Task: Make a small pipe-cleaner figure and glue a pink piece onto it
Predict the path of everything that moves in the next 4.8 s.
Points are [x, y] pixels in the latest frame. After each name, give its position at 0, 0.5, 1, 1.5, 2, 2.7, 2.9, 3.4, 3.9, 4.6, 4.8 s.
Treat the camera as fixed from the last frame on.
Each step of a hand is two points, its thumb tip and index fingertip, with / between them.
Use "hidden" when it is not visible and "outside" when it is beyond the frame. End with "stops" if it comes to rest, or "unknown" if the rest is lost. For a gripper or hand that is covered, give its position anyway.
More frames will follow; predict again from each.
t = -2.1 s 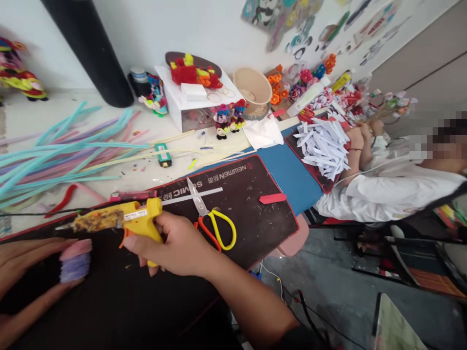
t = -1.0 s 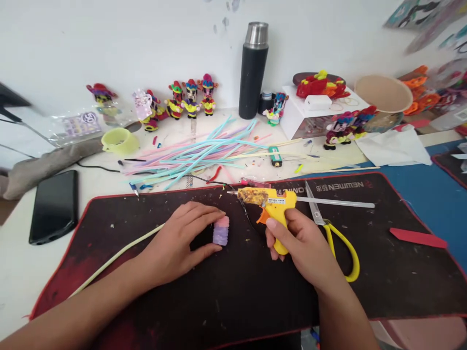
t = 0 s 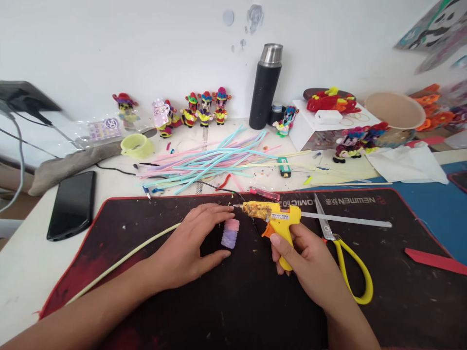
yellow hot glue gun: [278, 219] [279, 219] [283, 218] [282, 218] [280, 217] [281, 216] [282, 214] [273, 201] [275, 179] [272, 200] [272, 199]
pink and purple pipe-cleaner figure: [230, 233] [229, 235] [229, 237] [223, 233] [231, 230] [231, 236] [228, 239] [223, 217] [226, 201] [237, 212] [238, 213]
left hand: [226, 247]/[237, 217] [228, 246]/[249, 226] [228, 245]/[243, 224] [223, 245]/[230, 224] [229, 241]/[234, 221] [230, 242]/[238, 218] [230, 242]/[235, 227] [228, 225]/[223, 203] [231, 206]/[225, 189] [241, 217]/[235, 196] [242, 218]/[237, 195]
right hand: [270, 232]/[270, 240] [270, 233]/[269, 238] [274, 231]/[272, 237] [273, 231]/[270, 236] [272, 231]/[270, 237] [273, 229]/[273, 237] [274, 226]/[273, 234] [259, 212]/[264, 227] [262, 181]/[263, 206] [262, 204]/[255, 219] [259, 206]/[252, 214]

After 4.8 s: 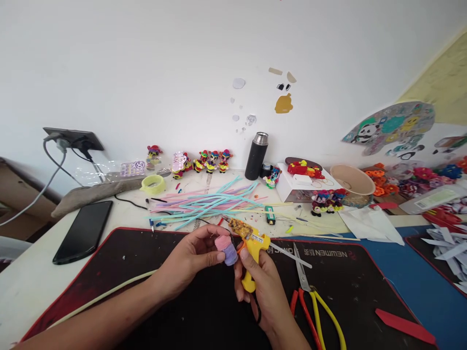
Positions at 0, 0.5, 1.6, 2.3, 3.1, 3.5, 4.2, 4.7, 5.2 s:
yellow hot glue gun: [253, 242] [252, 245] [261, 249] [262, 252] [268, 259] [273, 262] [267, 264] [264, 265] [261, 267]
pink and purple pipe-cleaner figure: [226, 250] [227, 246] [229, 256] [230, 259] [216, 271] stops
left hand: [228, 254]/[228, 235] [230, 248]/[231, 232] [238, 257]/[238, 245] [237, 262]/[235, 247] [211, 282]/[221, 261] [212, 284]/[220, 256] [214, 284]/[220, 258] [213, 281]/[220, 266] [214, 284]/[220, 265]
right hand: [242, 246]/[238, 254] [235, 249]/[237, 257] [249, 250]/[246, 260] [250, 252]/[246, 262] [255, 260]/[254, 267] [260, 264]/[258, 269] [252, 267]/[250, 273] [247, 270]/[246, 280] [245, 272]/[243, 276]

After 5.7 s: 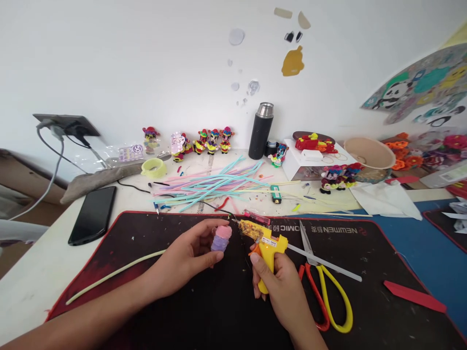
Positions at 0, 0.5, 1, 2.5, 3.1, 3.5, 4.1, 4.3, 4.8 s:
pink and purple pipe-cleaner figure: [221, 238] [225, 237] [225, 237] [219, 245] [218, 245] [217, 245] [219, 248] [220, 248] [224, 261]
left hand: [227, 253]/[229, 226] [229, 240]/[232, 222] [230, 239]/[233, 224] [226, 243]/[228, 234] [226, 270]/[228, 229] [226, 263]/[229, 232] [231, 262]/[230, 235] [229, 251]/[230, 236] [232, 262]/[237, 246]

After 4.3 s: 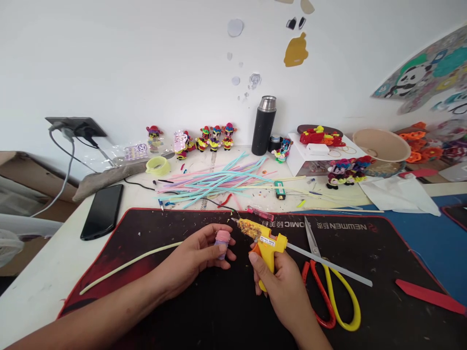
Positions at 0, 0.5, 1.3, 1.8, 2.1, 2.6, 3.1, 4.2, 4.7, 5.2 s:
yellow hot glue gun: [266, 243] [266, 244] [266, 239] [301, 220] [301, 213] [299, 215] [297, 212] stops
pink and purple pipe-cleaner figure: [222, 244] [227, 256] [226, 251] [227, 249] [229, 246] [233, 248] [235, 231] [238, 220] stops
left hand: [231, 246]/[232, 232] [234, 257]/[240, 242] [233, 263]/[237, 236] [234, 252]/[238, 239] [237, 249]/[241, 236] [242, 253]/[243, 242] [241, 231]/[243, 228] [246, 218]/[238, 219] [248, 220]/[240, 220] [249, 220]/[242, 219]
right hand: [250, 250]/[250, 252] [251, 251]/[249, 252] [251, 245]/[250, 249] [293, 215]/[289, 231] [293, 211]/[287, 219] [294, 221]/[295, 232] [273, 219]/[273, 231] [239, 209]/[240, 214] [238, 213]/[241, 218] [239, 213]/[243, 219]

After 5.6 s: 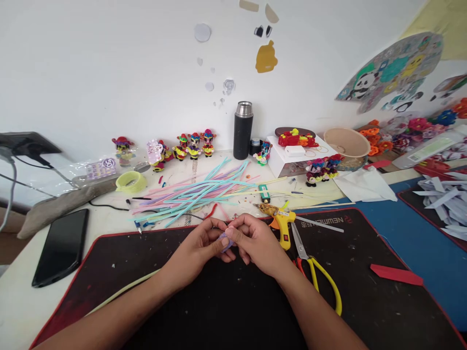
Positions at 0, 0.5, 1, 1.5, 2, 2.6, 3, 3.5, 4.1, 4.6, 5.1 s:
left hand: [235, 236]/[230, 234] [236, 242]/[231, 234] [235, 237]/[228, 236] [227, 228]/[226, 234] [236, 239]/[234, 241] [233, 235]/[231, 243] [234, 238]/[235, 243] [235, 244]/[240, 241] [237, 249]/[240, 244] [236, 247]/[236, 243] [236, 255]/[242, 246]

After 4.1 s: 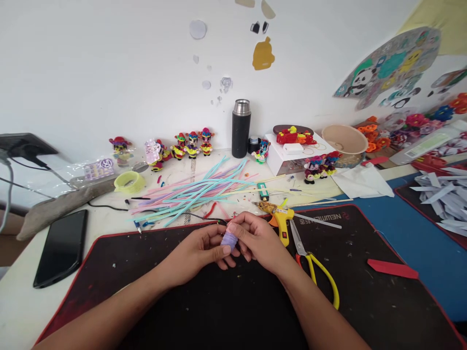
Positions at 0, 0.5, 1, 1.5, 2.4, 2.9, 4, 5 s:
left hand: [236, 247]/[239, 242] [235, 244]/[235, 241] [235, 253]/[241, 244] [230, 259]/[232, 246] [234, 248]/[233, 243] [236, 253]/[235, 240] [240, 251]/[239, 238] [241, 256]/[239, 240]

